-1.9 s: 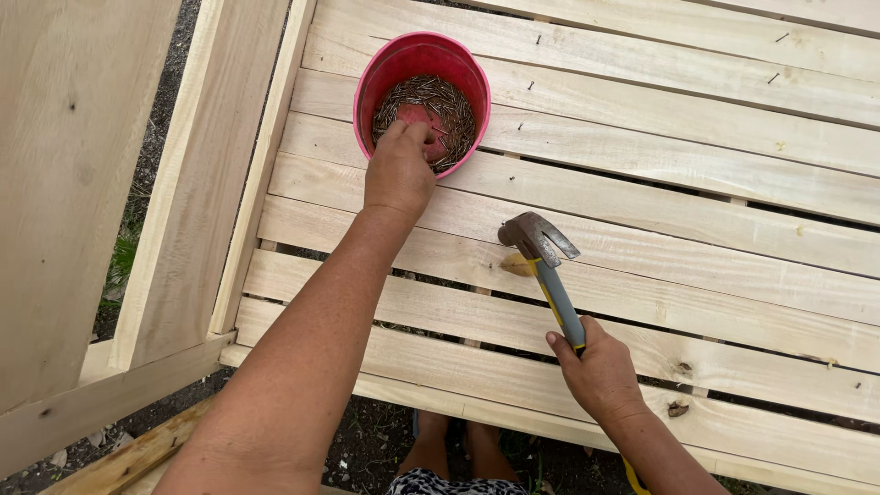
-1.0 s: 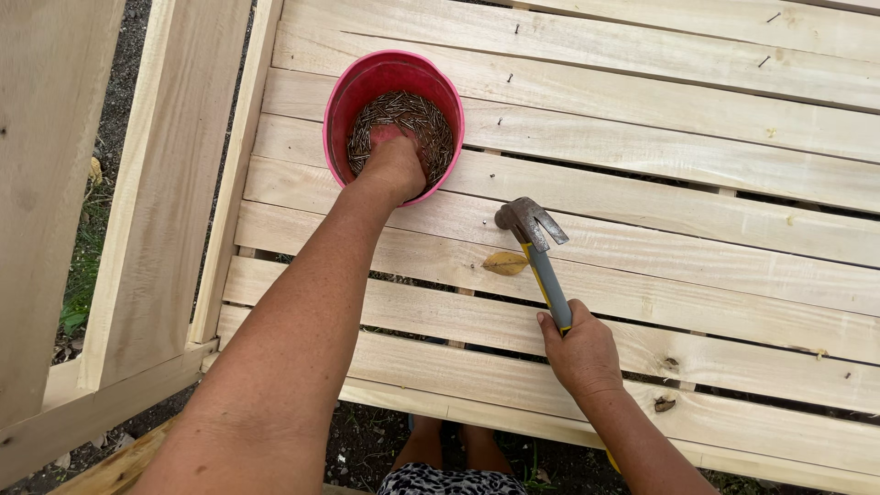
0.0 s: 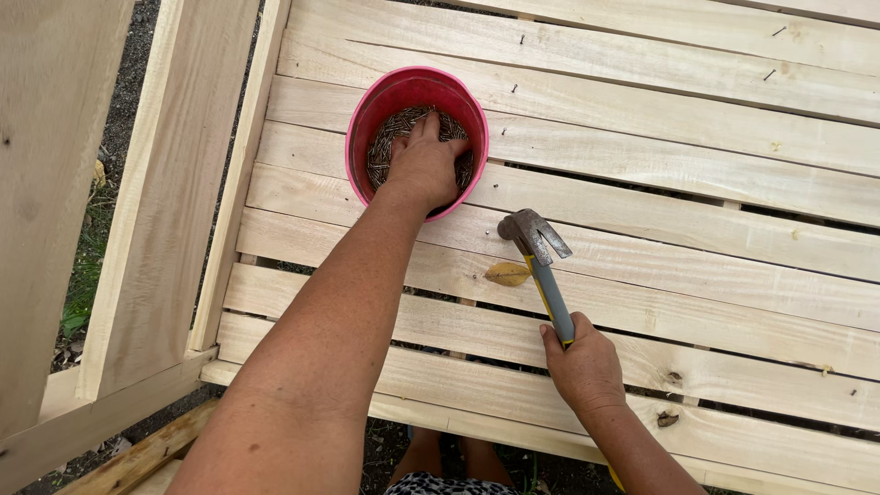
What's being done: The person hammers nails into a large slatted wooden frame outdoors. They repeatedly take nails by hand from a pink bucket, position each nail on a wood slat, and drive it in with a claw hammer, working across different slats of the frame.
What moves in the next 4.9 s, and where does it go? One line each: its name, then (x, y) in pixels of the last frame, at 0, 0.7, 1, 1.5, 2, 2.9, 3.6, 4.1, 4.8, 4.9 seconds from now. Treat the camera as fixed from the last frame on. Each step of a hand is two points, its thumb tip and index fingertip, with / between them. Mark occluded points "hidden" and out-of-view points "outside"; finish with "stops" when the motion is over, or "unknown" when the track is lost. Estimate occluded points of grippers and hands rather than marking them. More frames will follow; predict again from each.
claw hammer with grey and yellow handle: (550, 290) (548, 289) (550, 290) (550, 291) (548, 290) (547, 325) (536, 387) (527, 401) (527, 399) (537, 411)
pink bucket of nails: (417, 144) (419, 152) (414, 173) stops
small metal nail: hidden hidden hidden hidden (445, 303) (464, 328) (465, 329) (461, 327) hidden hidden
left hand: (447, 184)/(469, 144) (433, 174)/(436, 172) (410, 185)/(421, 170) (426, 215)/(428, 212) (446, 300)/(445, 297) (460, 329)/(459, 327) (463, 331)/(461, 331) (460, 331)/(457, 332) (435, 328)/(433, 327) (434, 324)/(435, 327)
right hand: (543, 327)/(561, 339) (543, 326)/(562, 339) (543, 327)/(561, 338) (542, 329)/(564, 333) (542, 336)/(560, 334) (533, 363)/(550, 362) (523, 411)/(543, 426) (517, 424)/(534, 435) (520, 428)/(541, 440) (519, 425)/(535, 426)

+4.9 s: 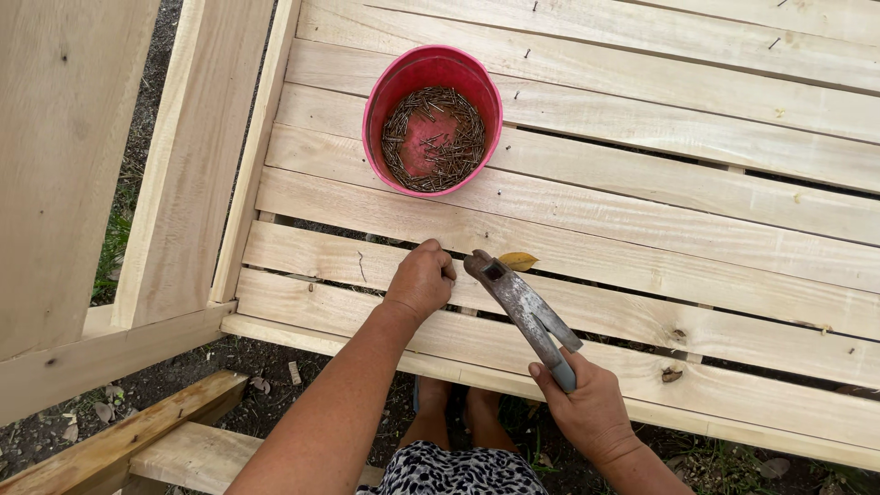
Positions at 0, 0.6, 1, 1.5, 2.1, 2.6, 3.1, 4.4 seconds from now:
claw hammer with grey and yellow handle: (549, 353) (546, 314) (545, 315) (543, 318) (546, 319) (543, 293) (537, 279) (559, 372)
small metal nail: hidden hidden hidden hidden hidden (418, 167) (425, 149) (468, 334)
left hand: (448, 279)/(449, 280) (423, 167)/(418, 141) (440, 185)/(429, 161) (434, 169)/(445, 159) (420, 169)/(417, 145) (420, 171)/(423, 160) (426, 150)/(424, 145) (464, 334)/(466, 330)
right hand: (532, 365)/(546, 369) (546, 338)/(563, 347) (549, 337)/(564, 347) (549, 336)/(562, 346) (544, 339)/(565, 358) (553, 325)/(573, 328) (574, 305)/(583, 295) (547, 389)/(559, 394)

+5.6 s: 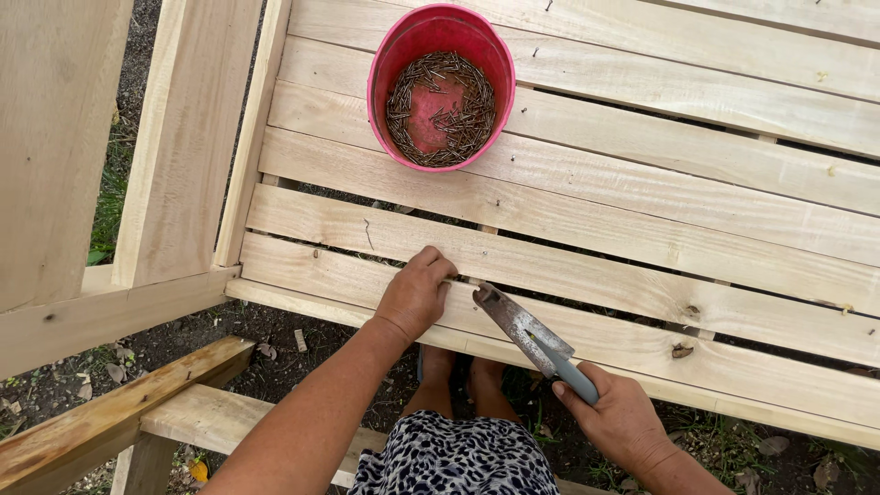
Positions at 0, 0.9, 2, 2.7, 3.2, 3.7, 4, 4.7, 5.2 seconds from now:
claw hammer with grey and yellow handle: (569, 373) (560, 368) (565, 384) (565, 387) (543, 365) (575, 364) (547, 363) (546, 398) (533, 371)
left hand: (449, 289)/(455, 282) (436, 279)/(439, 276) (437, 281)/(437, 282) (441, 276)/(444, 279) (437, 274)/(439, 278) (437, 274)/(438, 278) (436, 274)/(438, 278) (428, 270)/(430, 273) (427, 274)/(431, 273)
right hand: (557, 387)/(573, 394) (546, 394)/(552, 394) (562, 398)/(579, 408) (554, 402)/(564, 409) (534, 399)/(545, 411) (547, 383)/(549, 389) (541, 390)/(549, 396) (530, 401)/(535, 378) (544, 391)/(557, 396)

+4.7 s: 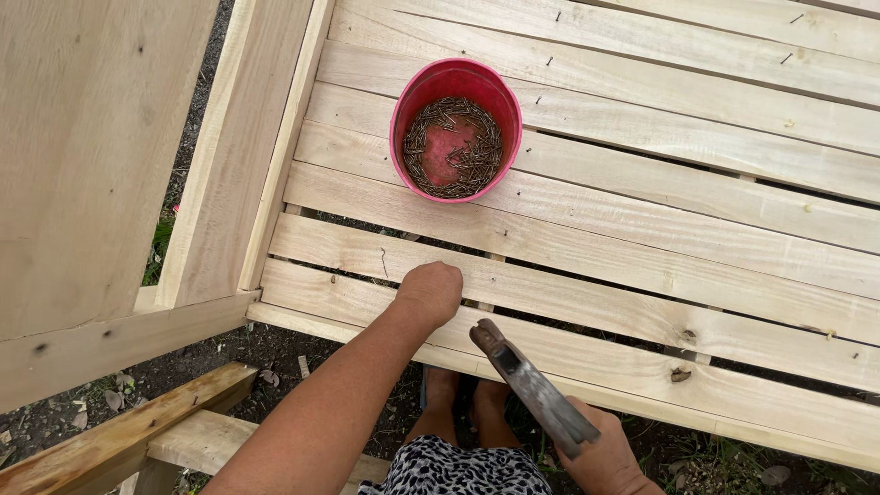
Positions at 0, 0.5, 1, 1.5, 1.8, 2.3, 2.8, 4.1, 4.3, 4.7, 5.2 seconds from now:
claw hammer with grey and yellow handle: (557, 417) (542, 392) (546, 324) (544, 280) (557, 264) (567, 240) (547, 234) (551, 141) (541, 150) (529, 163) (522, 169)
pink bucket of nails: (455, 131) (455, 131) (455, 131) (455, 131) (455, 131) (455, 131) (444, 113) outside stops
left hand: (443, 294)/(444, 298) (442, 298)/(445, 298) (444, 163)/(438, 136) (471, 161)/(482, 146) (482, 143)/(485, 140) (470, 118)/(466, 119) (436, 121)/(426, 120) outside outside outside (515, 9)/outside
right hand: (542, 420)/(546, 398) (553, 411)/(566, 417) (533, 348)/(543, 361) (528, 299)/(540, 314) (538, 282)/(547, 304) (546, 257)/(555, 281) (526, 250)/(535, 277) (538, 163)/(554, 186) (531, 175)/(548, 196) (518, 189)/(537, 209) (511, 194)/(528, 216)

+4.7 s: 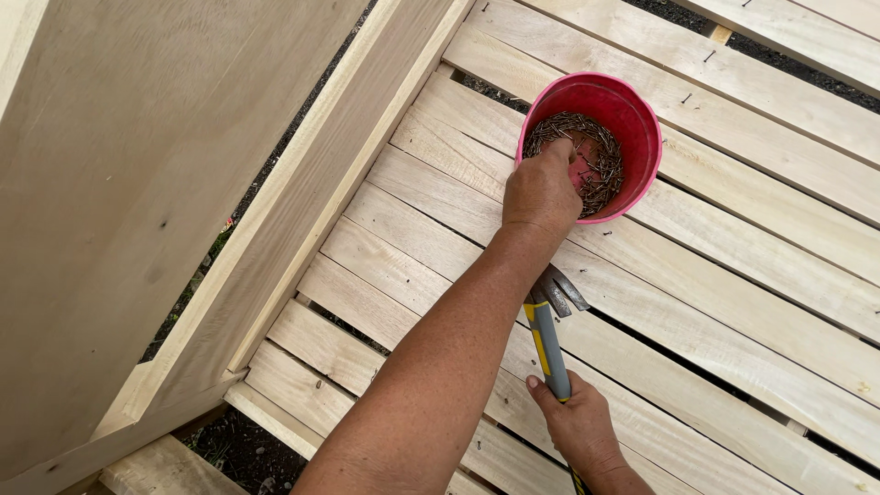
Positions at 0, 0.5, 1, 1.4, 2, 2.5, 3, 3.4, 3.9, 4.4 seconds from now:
claw hammer with grey and yellow handle: (549, 351) (540, 351) (607, 361) (653, 411) outside outside outside stops
pink bucket of nails: (590, 148) (590, 148) (592, 151) (735, 145) (814, 267) (818, 288) stops
small metal nail: hidden hidden hidden hidden hidden hidden hidden hidden (851, 301) outside
left hand: (571, 184)/(573, 161) (580, 196)/(582, 178) (554, 182)/(538, 132) (641, 192)/(664, 113) (809, 301)/(848, 247) (840, 304)/(851, 286) (871, 305)/(876, 302) (851, 300)/(859, 293) (832, 299)/(847, 283) outside
right hand: (528, 378)/(542, 403) (520, 378)/(531, 405) (577, 381)/(583, 411) (620, 423)/(616, 452) outside outside outside stops

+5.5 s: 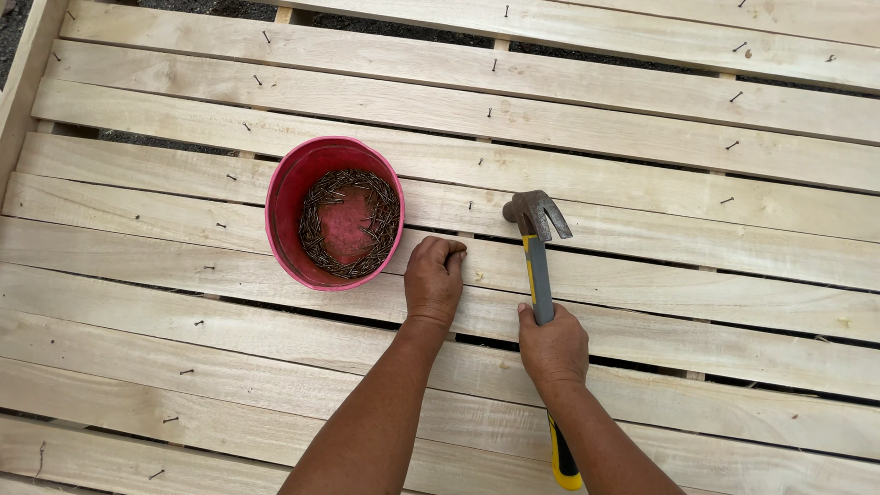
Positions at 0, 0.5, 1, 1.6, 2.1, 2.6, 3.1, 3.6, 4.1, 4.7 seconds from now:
claw hammer with grey and yellow handle: (538, 278) (536, 303) (518, 331) (521, 324) (515, 324) (521, 314) stops
left hand: (462, 251)/(461, 251) (466, 258)/(465, 255) (458, 260)/(461, 258) (438, 263)/(435, 263) (437, 268)/(437, 266) (444, 274)/(445, 277) (379, 254)/(369, 205) (374, 241)/(379, 231) (375, 241)/(382, 230) (379, 257)/(366, 208)
right hand: (521, 305)/(528, 330) (513, 329)/(527, 355) (500, 354)/(517, 370) (505, 348)/(523, 372) (502, 348)/(517, 365) (499, 341)/(511, 361) (511, 335)/(521, 351) stops

